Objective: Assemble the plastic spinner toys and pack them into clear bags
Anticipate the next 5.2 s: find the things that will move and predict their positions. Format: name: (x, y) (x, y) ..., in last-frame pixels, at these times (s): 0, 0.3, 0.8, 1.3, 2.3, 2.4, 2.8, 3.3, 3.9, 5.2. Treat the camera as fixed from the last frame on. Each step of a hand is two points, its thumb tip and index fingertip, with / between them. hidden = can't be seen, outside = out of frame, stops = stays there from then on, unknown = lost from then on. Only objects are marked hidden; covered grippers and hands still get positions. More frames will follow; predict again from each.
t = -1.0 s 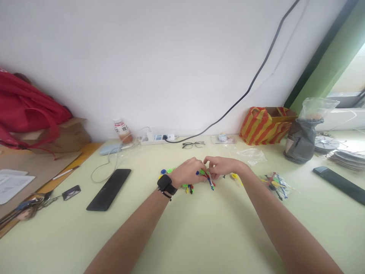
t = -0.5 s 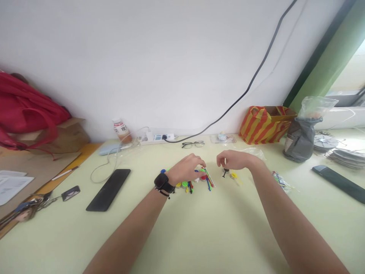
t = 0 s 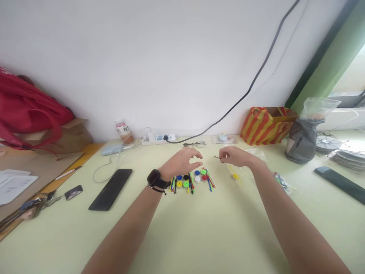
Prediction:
black spinner disc: (221, 160) (217, 154) (206, 157) (203, 166) (196, 182) stops
black spinner stick: (218, 158) (218, 153) (207, 158) (212, 159) (214, 177) (214, 177) (214, 177) (214, 177) (214, 177) (207, 183)
yellow spinner disc: (235, 177) (235, 177) (235, 177) (235, 177) (231, 164) (222, 160) (208, 155) (207, 183) hidden (202, 184)
yellow spinner stick: (237, 180) (237, 180) (237, 180) (237, 180) (224, 163) (223, 162) (209, 150) (217, 168) hidden (205, 185)
left hand: (202, 163)/(203, 160) (200, 180)/(201, 170) (206, 162)/(205, 157) (209, 178)/(204, 176) (207, 176)/(207, 172) (210, 166)/(211, 161) (210, 160)/(212, 161) (210, 194)/(211, 192) (208, 183)/(209, 179) (197, 176)/(196, 175)
right hand: (223, 162)/(223, 161) (216, 153)/(219, 153) (210, 159)/(208, 157) (214, 166)/(210, 162) (232, 173)/(231, 171) (224, 166)/(221, 164) (209, 159)/(210, 157) (219, 174)/(217, 167) (221, 179)/(223, 179) (201, 179)/(201, 174)

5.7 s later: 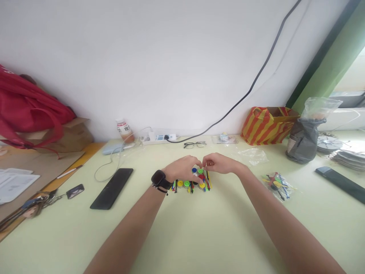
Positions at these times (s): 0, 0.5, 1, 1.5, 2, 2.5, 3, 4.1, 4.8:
clear plastic bag: (277, 186) (277, 186) (277, 186) (277, 186) (277, 186) (277, 186) (260, 185) (245, 151) (254, 156)
left hand: (203, 183)/(202, 170) (204, 184)/(204, 171) (197, 176)/(197, 173) (197, 176)/(197, 174) (202, 177)/(201, 168) (214, 180)/(214, 176) (212, 176)/(214, 174) (216, 181)/(219, 172) (206, 169)/(207, 169)
right hand: (206, 170)/(205, 170) (211, 170)/(211, 169) (201, 175)/(201, 173) (202, 177)/(203, 174) (203, 167)/(208, 168) (235, 148)/(235, 151) (266, 177)/(277, 184) (257, 138)/(256, 136) (232, 168)/(231, 168)

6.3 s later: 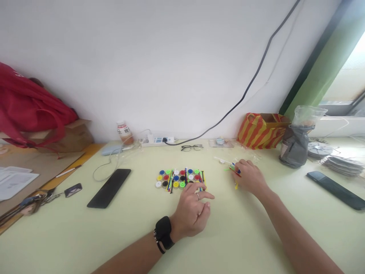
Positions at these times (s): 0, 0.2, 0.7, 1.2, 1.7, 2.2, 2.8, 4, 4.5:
red spinner disc: hidden hidden (223, 170) (219, 170) (213, 171) (208, 174) stops
green spinner disc: hidden hidden hidden hidden hidden (234, 167) (234, 161) hidden (214, 176)
green spinner stick: hidden hidden hidden hidden hidden (230, 167) (236, 161) (225, 162) (222, 172)
left hand: (207, 204)/(207, 218) (207, 198)/(217, 188) (209, 193)/(216, 186) (218, 174)/(223, 170) (214, 178)/(218, 176) (210, 178)/(211, 175) (219, 166)/(223, 160) (223, 179)/(218, 179) (215, 179)/(218, 182)
right hand: (234, 172)/(238, 175) (236, 172)/(237, 176) (221, 166)/(223, 172) (219, 172)/(221, 172) (227, 172)/(222, 170) (237, 170)/(232, 166) (237, 158)/(236, 160) (230, 168)/(226, 165) (227, 175)/(223, 176)

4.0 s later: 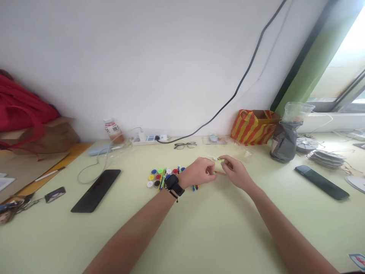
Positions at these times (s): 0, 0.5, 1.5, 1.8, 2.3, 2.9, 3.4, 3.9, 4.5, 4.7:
green spinner stick: (218, 160) (215, 170) hidden hidden hidden hidden hidden (219, 174) stops
white spinner disc: (215, 158) (215, 158) (210, 155) (208, 154) (214, 164) (214, 176) (214, 187) hidden hidden hidden
white spinner stick: hidden hidden hidden (206, 147) (218, 160) (218, 169) (217, 171) stops
blue spinner stick: hidden (238, 168) (238, 168) (238, 168) (238, 168) (238, 168) (234, 165) (231, 163) stops
left hand: (215, 177)/(211, 177) (208, 177)/(212, 180) (209, 164)/(208, 162) (211, 156)/(211, 155) (218, 167)/(215, 165) (216, 173)/(217, 170) (215, 192)/(216, 190) (206, 182)/(208, 175) (206, 178)/(207, 175) (206, 179)/(206, 176)
right hand: (223, 166)/(219, 163) (220, 173)/(217, 173) (219, 165)/(216, 160) (213, 169)/(211, 165) (214, 165)/(215, 166) (218, 171)/(216, 171) (222, 170)/(218, 163) (238, 165)/(237, 166) (236, 164)/(234, 164) (236, 165)/(234, 164)

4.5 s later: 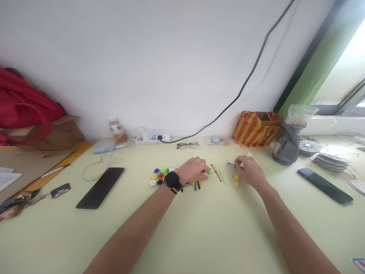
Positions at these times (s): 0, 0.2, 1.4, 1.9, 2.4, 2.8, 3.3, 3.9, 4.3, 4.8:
blue spinner disc: (236, 165) (235, 165) (220, 160) (215, 167) (216, 182) (213, 179) (210, 176) stops
blue spinner stick: (232, 164) (232, 163) (222, 156) (215, 167) (217, 168) (216, 173) stops
black spinner disc: hidden hidden hidden hidden hidden hidden hidden (215, 168) (213, 185) hidden
black spinner stick: (244, 176) (244, 176) (244, 176) (244, 176) (244, 176) (234, 168) (237, 164) (216, 166) (223, 161) (215, 169)
left hand: (207, 178)/(209, 175) (207, 178)/(208, 176) (221, 167)/(221, 159) (216, 172)/(219, 173) (217, 186)/(220, 186) (214, 180)/(214, 175) (212, 171)/(213, 167) (217, 173)/(219, 169) (213, 190)/(214, 190) (210, 186)/(211, 177)
right hand: (238, 164)/(236, 165) (238, 166)/(236, 165) (222, 160)/(222, 162) (217, 172)/(217, 170) (220, 169)/(217, 164) (237, 165)/(237, 166) (244, 168)/(241, 169) (216, 171)/(219, 172) (223, 167)/(220, 162) (217, 174)/(214, 174)

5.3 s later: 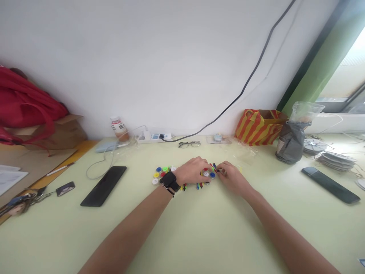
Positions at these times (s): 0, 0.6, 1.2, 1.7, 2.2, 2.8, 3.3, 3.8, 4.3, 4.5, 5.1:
green spinner stick: (224, 175) (224, 175) (224, 175) hidden hidden hidden (222, 187) (224, 190) stops
blue spinner stick: (219, 172) (219, 172) (219, 172) hidden hidden hidden (218, 182) hidden hidden hidden hidden
yellow spinner disc: hidden (236, 174) (229, 164) (220, 169) (217, 185) (212, 178) (214, 181) stops
yellow spinner stick: hidden (231, 172) (227, 165) (223, 163) (225, 168) hidden hidden hidden hidden hidden hidden
left hand: (211, 180)/(213, 175) (212, 172)/(217, 166) (210, 176)/(213, 179) (222, 174)/(222, 173) (221, 193)/(219, 193) (218, 183)/(218, 179) (214, 185)/(214, 175) (211, 181)/(212, 171) (212, 182)/(210, 177) (211, 178)/(210, 174) (208, 174)/(207, 176)
right hand: (219, 173)/(216, 173) (241, 176)/(236, 177) (232, 167)/(230, 166) (222, 173)/(221, 173) (227, 170)/(224, 167) (221, 178)/(220, 179) (220, 177)/(216, 176) (216, 176)/(211, 170) (216, 180)/(209, 174) stops

